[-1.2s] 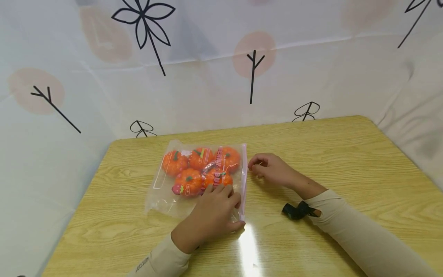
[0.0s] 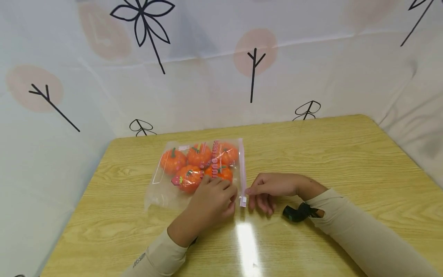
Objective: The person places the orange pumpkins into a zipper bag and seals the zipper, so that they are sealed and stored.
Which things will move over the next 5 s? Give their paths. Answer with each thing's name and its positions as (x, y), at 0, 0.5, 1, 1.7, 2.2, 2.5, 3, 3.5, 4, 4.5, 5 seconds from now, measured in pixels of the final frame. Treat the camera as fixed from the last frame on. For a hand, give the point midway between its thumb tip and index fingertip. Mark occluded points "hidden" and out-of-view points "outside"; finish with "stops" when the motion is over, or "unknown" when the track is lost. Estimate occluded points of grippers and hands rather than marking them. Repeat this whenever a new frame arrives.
clear zipper bag of orange pumpkins: (198, 173) (196, 172) (194, 169) (195, 168) (195, 169) (195, 169) (195, 169) (195, 169) (197, 170) (203, 171) (207, 169)
left hand: (239, 200) (240, 198) (242, 188) (242, 185) (242, 185) (243, 186) (243, 189) (243, 191) (246, 193) (250, 195) (251, 196)
right hand: (256, 202) (252, 202) (248, 195) (245, 187) (245, 186) (246, 186) (248, 184) (248, 183) (249, 178) (253, 171) (255, 167)

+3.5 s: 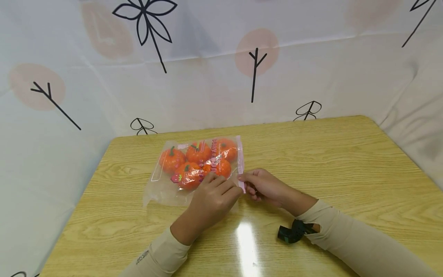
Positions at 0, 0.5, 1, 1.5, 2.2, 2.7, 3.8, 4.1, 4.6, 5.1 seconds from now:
clear zipper bag of orange pumpkins: (197, 169) (199, 171) (205, 171) (209, 169) (213, 170) (215, 170) (219, 171) (220, 170) (222, 171) (225, 172)
left hand: (245, 191) (248, 193) (252, 196) (253, 197) (257, 204) (260, 208) (263, 215) stops
right hand: (250, 183) (250, 178) (254, 172) (256, 168) (260, 162) (263, 159) (269, 154) (270, 152) (273, 147) (278, 144)

